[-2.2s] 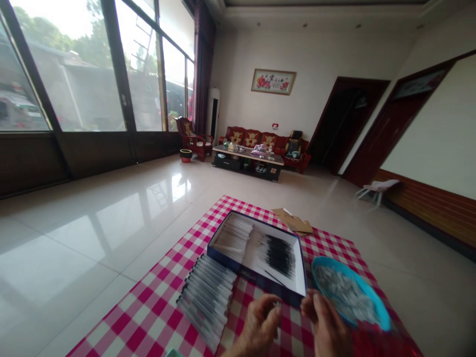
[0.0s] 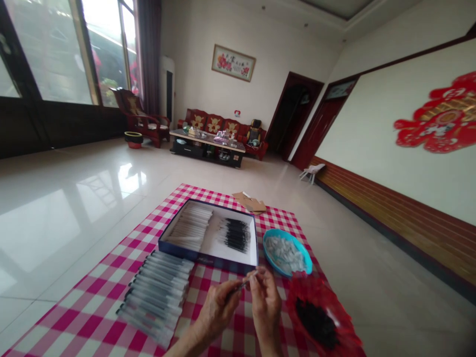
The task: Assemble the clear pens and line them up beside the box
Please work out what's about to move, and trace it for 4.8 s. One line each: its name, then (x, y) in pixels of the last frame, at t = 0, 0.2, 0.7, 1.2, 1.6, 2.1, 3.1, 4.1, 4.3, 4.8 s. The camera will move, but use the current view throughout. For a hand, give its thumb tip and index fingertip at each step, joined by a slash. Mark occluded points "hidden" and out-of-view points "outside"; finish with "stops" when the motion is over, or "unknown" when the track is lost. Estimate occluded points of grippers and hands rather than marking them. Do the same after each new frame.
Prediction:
clear pen barrel: (233, 290) (233, 285) (231, 279) (231, 282) (231, 281) (231, 285) stops
clear pen cap: hidden hidden hidden hidden (262, 260) (249, 281) (246, 282) hidden hidden hidden
left hand: (238, 292)/(244, 283) (239, 287)/(244, 280) (240, 278)/(243, 273) (240, 282)/(243, 276) (237, 281)/(244, 274) (238, 285)/(243, 279) (238, 285)/(242, 281) (238, 284)/(240, 277) (239, 286)/(242, 279) (239, 288)/(242, 280)
right hand: (254, 277)/(257, 269) (252, 278)/(249, 273) (274, 253)/(267, 248) (274, 251)/(268, 251) (267, 260)/(261, 256) (257, 280)/(253, 271) (255, 280)/(251, 274) (306, 282)/(300, 280) (306, 300)/(299, 298) (303, 298)/(301, 304)

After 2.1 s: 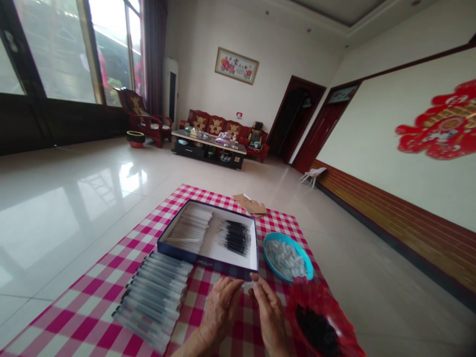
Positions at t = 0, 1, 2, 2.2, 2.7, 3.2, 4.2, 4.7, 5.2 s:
small black end plug: hidden hidden hidden hidden hidden (273, 288) (246, 288) (246, 291) (248, 293)
left hand: (237, 290)/(243, 284) (238, 290)/(242, 286) (237, 288)/(239, 281) (238, 291)/(241, 283) (238, 292)/(242, 284) (238, 292)/(244, 285) (238, 291)/(245, 287) (239, 291)/(244, 293) (239, 293)/(244, 298)
right hand: (257, 284)/(253, 275) (255, 285)/(251, 279) (307, 288)/(301, 285) (307, 307)/(300, 304) (304, 305)/(301, 311) (279, 285)/(276, 281) (248, 290)/(247, 285) (249, 294)/(247, 289) (254, 291)/(248, 295)

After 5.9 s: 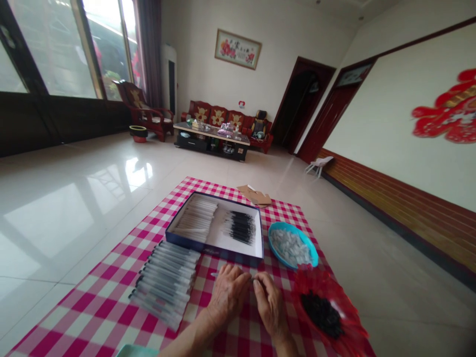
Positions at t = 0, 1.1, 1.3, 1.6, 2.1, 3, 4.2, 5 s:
clear pen barrel: (232, 277) (234, 280) (233, 278) (233, 277) (233, 262) (244, 279) (245, 285) (243, 288)
small black end plug: (253, 279) hidden hidden hidden (243, 275) hidden hidden hidden
left hand: (247, 281)/(250, 284) (247, 283)/(249, 289) (246, 282)/(248, 290) (248, 282)/(255, 282) (237, 264)/(239, 260) (250, 278)/(254, 278) (253, 284)/(258, 280) (252, 284)/(252, 299)
right hand: (257, 280)/(253, 281) (257, 279)/(254, 290) (256, 277)/(253, 290) (257, 275)/(252, 288) (259, 272)/(251, 295) unknown

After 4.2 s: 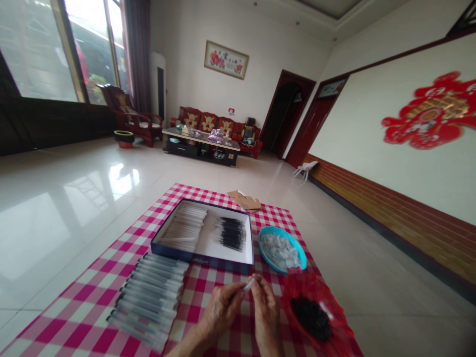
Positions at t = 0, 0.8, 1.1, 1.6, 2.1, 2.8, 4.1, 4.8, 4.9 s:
clear pen barrel: (235, 295) (233, 298) (233, 297) (228, 289) (167, 262) hidden (171, 257) stops
clear pen barrel: hidden hidden hidden hidden hidden (185, 231) (220, 269) (204, 263) (208, 262)
left hand: (243, 293)/(248, 287) (242, 293)/(242, 309) (239, 292)/(246, 297) (230, 292)/(238, 286) (174, 261)/(180, 263) (188, 235)/(187, 238) (223, 268)/(226, 269) (208, 258)/(214, 266) (209, 260)/(217, 259)
right hand: (255, 282)/(253, 276) (253, 284)/(248, 278) (252, 285)/(248, 277) (260, 285)/(252, 281) (255, 285)/(249, 278) (254, 284)/(247, 278) (238, 245)/(232, 243) (223, 243)/(224, 243) (228, 240)/(227, 242)

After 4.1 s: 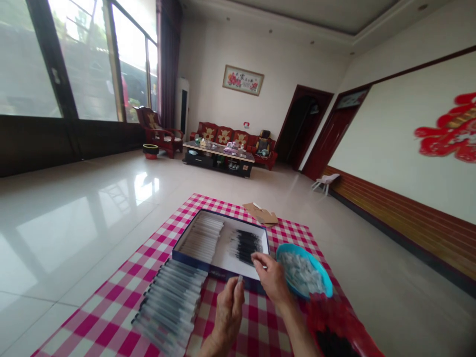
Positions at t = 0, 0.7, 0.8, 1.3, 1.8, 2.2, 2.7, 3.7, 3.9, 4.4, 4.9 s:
clear pen barrel: (238, 285) (222, 277) (226, 276) (245, 299) (250, 311) (240, 308) (239, 308) (239, 311) stops
black ink refill: hidden (246, 258) (247, 257) (284, 285) (283, 304) (284, 306) hidden hidden hidden hidden hidden
left hand: (241, 284)/(243, 286) (226, 271)/(232, 281) (228, 274)/(234, 274) (251, 300)/(254, 288) (258, 313)/(265, 310) (258, 309)/(264, 306) (257, 308)/(261, 312) (260, 316)/(264, 313) stops
right hand: (256, 261)/(250, 258) (240, 257)/(240, 257) (245, 254)/(243, 257) (285, 285)/(283, 276) (292, 305)/(287, 298) (284, 308)/(277, 301) (286, 307)/(280, 302) (334, 354)/(319, 345) (330, 344)/(319, 342) (333, 339)/(324, 332) (328, 328)/(323, 328)

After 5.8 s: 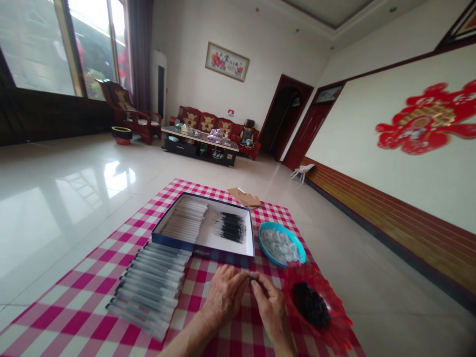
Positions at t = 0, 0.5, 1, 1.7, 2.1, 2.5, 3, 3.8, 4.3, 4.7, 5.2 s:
clear pen barrel: (228, 280) (229, 282) (229, 285) (228, 285) (229, 287) (228, 289) (226, 289) (229, 289) (239, 272) (229, 260) (238, 277)
small black end plug: (251, 278) (250, 282) (249, 284) (250, 285) hidden hidden hidden hidden (259, 284) hidden hidden
left hand: (244, 281)/(249, 282) (244, 283)/(247, 287) (244, 285)/(245, 290) (244, 286)/(246, 289) (245, 289)/(244, 295) (244, 289)/(245, 294) (243, 291)/(247, 291) (244, 292)/(246, 293) (241, 278)/(243, 277) (235, 265)/(233, 254) (240, 277)/(243, 281)
right hand: (253, 281)/(249, 275) (254, 286)/(249, 279) (251, 284)/(247, 284) (255, 285)/(250, 286) (255, 283)/(250, 295) (255, 285)/(250, 292) (254, 286)/(249, 291) (253, 286)/(246, 291) (266, 281)/(254, 285) (260, 279)/(253, 272) (268, 235)/(271, 233)

